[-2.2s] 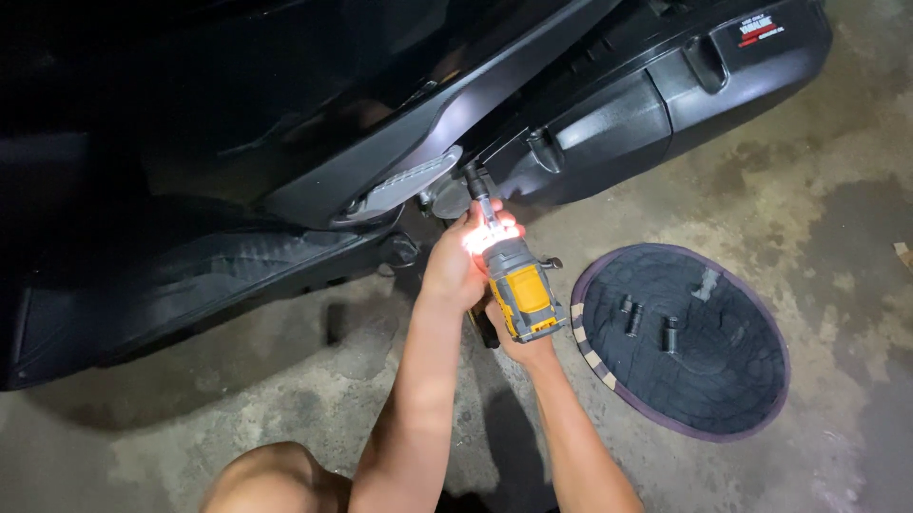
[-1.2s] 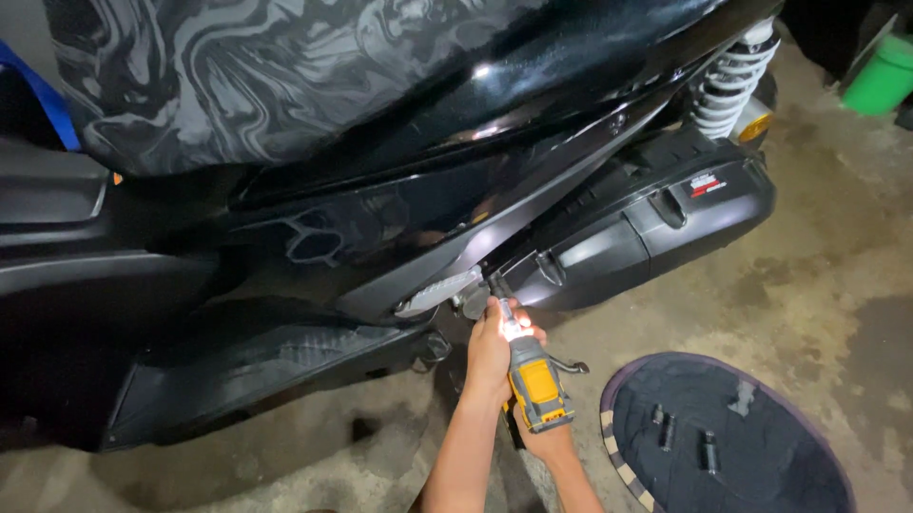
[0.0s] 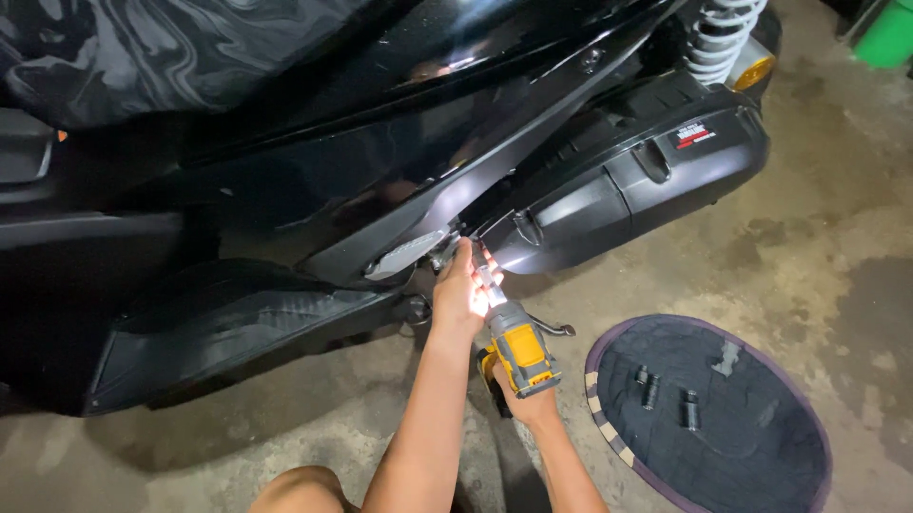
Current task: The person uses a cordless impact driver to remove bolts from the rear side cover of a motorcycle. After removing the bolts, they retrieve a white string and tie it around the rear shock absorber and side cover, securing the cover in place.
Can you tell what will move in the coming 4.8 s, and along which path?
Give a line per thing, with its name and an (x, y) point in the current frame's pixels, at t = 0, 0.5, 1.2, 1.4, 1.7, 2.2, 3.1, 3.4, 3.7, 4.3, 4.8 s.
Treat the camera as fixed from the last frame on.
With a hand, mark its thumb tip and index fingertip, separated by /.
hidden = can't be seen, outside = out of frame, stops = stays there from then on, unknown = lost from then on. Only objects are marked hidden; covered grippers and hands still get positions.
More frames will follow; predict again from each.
yellow cordless impact driver: (516, 342) (544, 375) (734, 353) (763, 329) (804, 313) (821, 309) (749, 264) (728, 264) (716, 267) (707, 264) (685, 264)
left hand: (464, 242)/(480, 249) (470, 271)/(480, 275) (601, 340)/(597, 343) (622, 331)/(625, 332) (647, 303)/(647, 302) (703, 259)/(701, 262) (721, 206)/(724, 207) (714, 204)/(713, 212) (704, 207)/(708, 214) (697, 203)/(712, 207) (646, 204)/(661, 200)
right hand: (498, 363)/(500, 349) (522, 391)/(527, 377) (703, 367)/(702, 346) (733, 340)/(732, 320) (771, 323)/(770, 301) (785, 320)/(782, 294) (730, 291)/(726, 278) (709, 288)/(708, 276) (703, 290)/(705, 273) (685, 285)/(686, 268) (675, 287)/(673, 269)

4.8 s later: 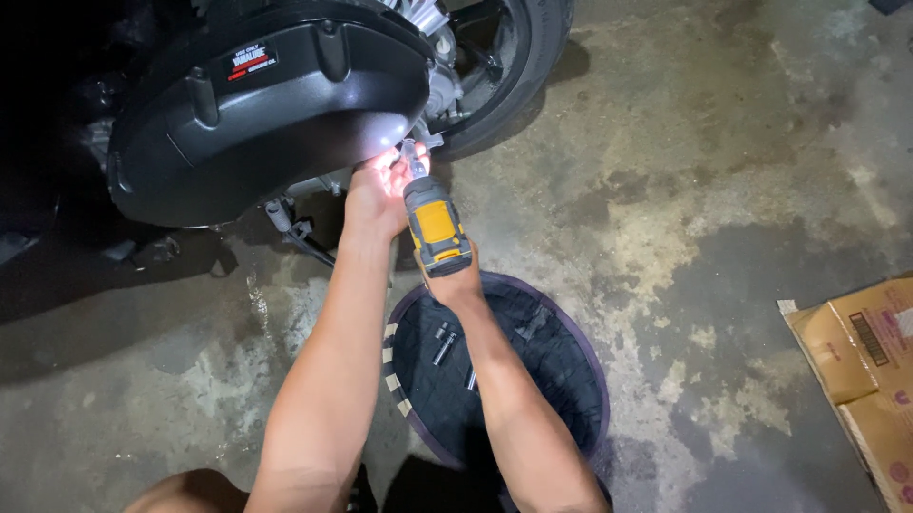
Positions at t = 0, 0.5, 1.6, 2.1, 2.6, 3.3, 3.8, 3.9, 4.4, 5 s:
yellow cordless impact driver: (434, 222) (441, 222) (460, 245) (524, 257) (568, 263) (538, 356) (536, 368) (536, 368) (513, 388) (582, 376)
left hand: (388, 148)/(408, 144) (389, 138)/(400, 144) (397, 135)/(407, 136) (394, 144)/(408, 141) (434, 294)/(435, 301) (425, 344)/(424, 328) (429, 347)/(425, 325) (432, 349)/(423, 325) (421, 401)/(417, 410) unknown
right hand: (418, 248)/(420, 227) (417, 249)/(425, 232) (441, 269)/(442, 254) (502, 277)/(501, 259) (544, 295)/(552, 279) (508, 367)/(556, 365) (503, 368)/(552, 378) (507, 371)/(553, 380) (543, 345)/(548, 339) unknown

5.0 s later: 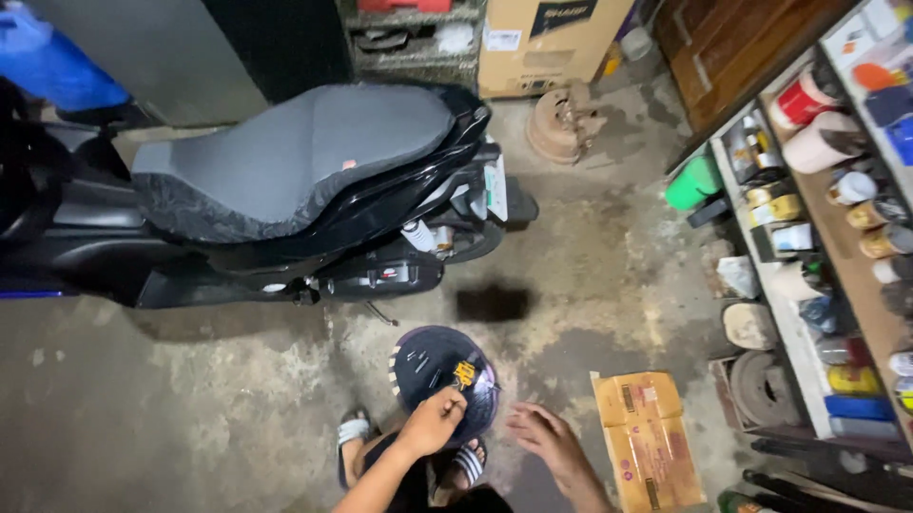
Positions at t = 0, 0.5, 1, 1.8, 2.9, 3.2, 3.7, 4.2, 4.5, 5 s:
left hand: (459, 406)/(460, 404) (593, 351)/(593, 359) (674, 120)/(680, 126) outside outside outside outside outside outside outside
right hand: (530, 411)/(517, 407) (665, 362)/(639, 354) (747, 74)/(717, 78) outside outside outside outside outside outside outside

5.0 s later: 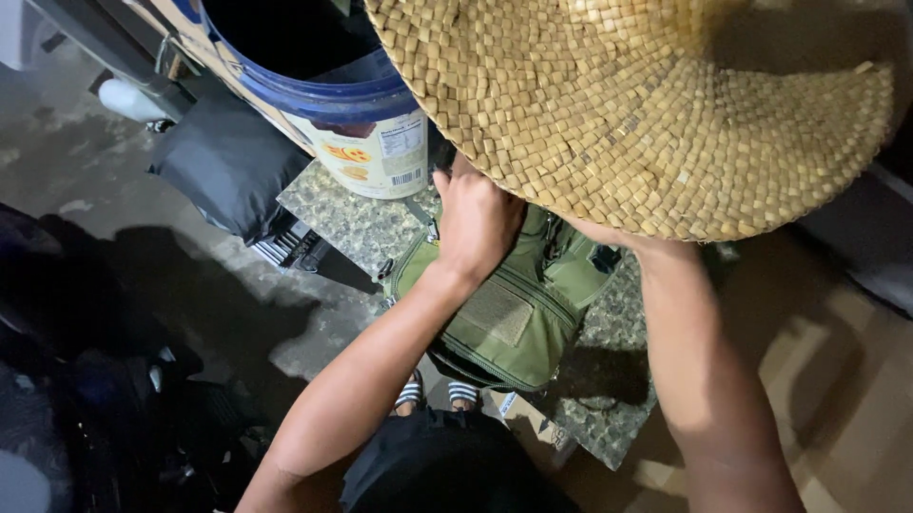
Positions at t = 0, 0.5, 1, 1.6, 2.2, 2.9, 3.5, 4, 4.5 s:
white string: hidden (424, 256) (295, 433) outside outside outside outside outside outside
olive green zippered bag: (506, 296) (509, 273) (509, 273) (509, 273) hidden hidden hidden hidden hidden
left hand: (519, 197)/(518, 172) (381, 231)/(400, 239) (237, 441)/(271, 429) outside outside outside outside outside outside
right hand: (559, 189)/(568, 144) (510, 228)/(516, 173) (329, 443)/(320, 417) outside outside outside outside outside outside

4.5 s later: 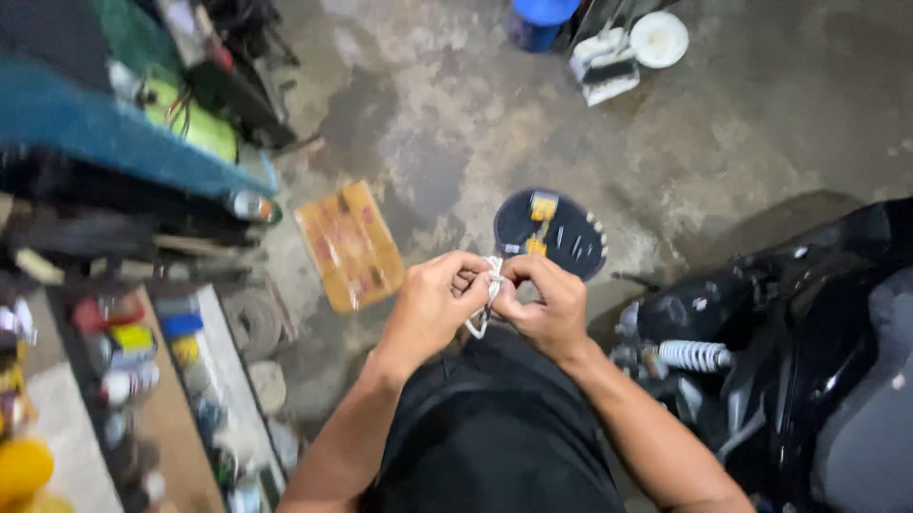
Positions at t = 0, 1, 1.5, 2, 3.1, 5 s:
white string: (488, 289) outside outside outside outside (719, 142)
left hand: (489, 280)/(483, 266) outside outside outside outside (875, 142)/(854, 150)
right hand: (499, 288)/(507, 279) outside outside outside (718, 48)/(719, 37) (585, 150)/(575, 160)

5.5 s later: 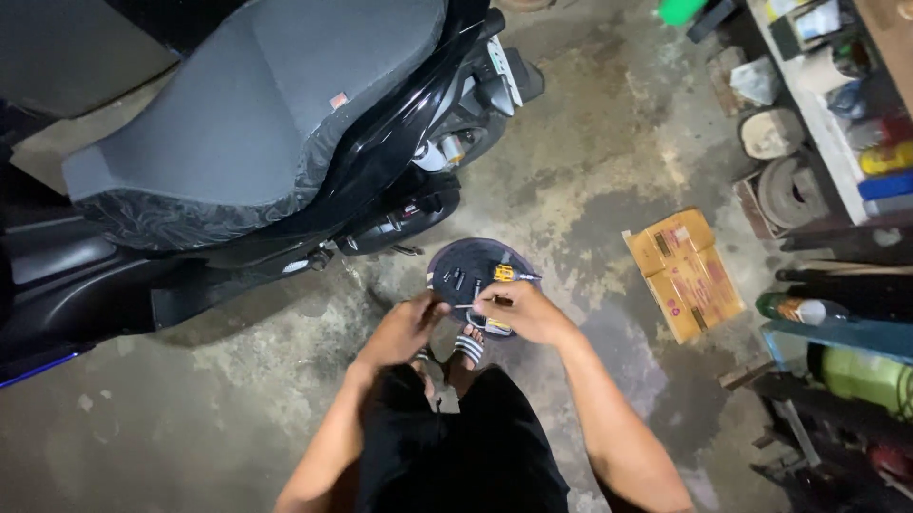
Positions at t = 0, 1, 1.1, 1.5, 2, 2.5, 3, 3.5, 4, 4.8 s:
white string: (465, 308) (452, 220) (461, 206) (454, 195) (458, 213) (448, 225) (427, 220) (419, 225) (415, 225) (418, 215)
left hand: (444, 309)/(439, 308) (412, 184)/(415, 179) (399, 167)/(402, 158) (403, 132)/(395, 122) (421, 182)/(426, 183) (421, 190)/(428, 185) (418, 163)/(424, 171) (415, 169)/(423, 165) (419, 169)/(420, 163) (408, 164)/(414, 165)
right hand: (476, 309)/(477, 306) (452, 177)/(451, 177) (457, 153)/(454, 153) (424, 133)/(419, 125) (440, 156)/(440, 153) (428, 179)/(426, 180) (439, 193)/(442, 190) (432, 170)/(431, 165) (422, 178)/(421, 174) (446, 154)/(448, 156)

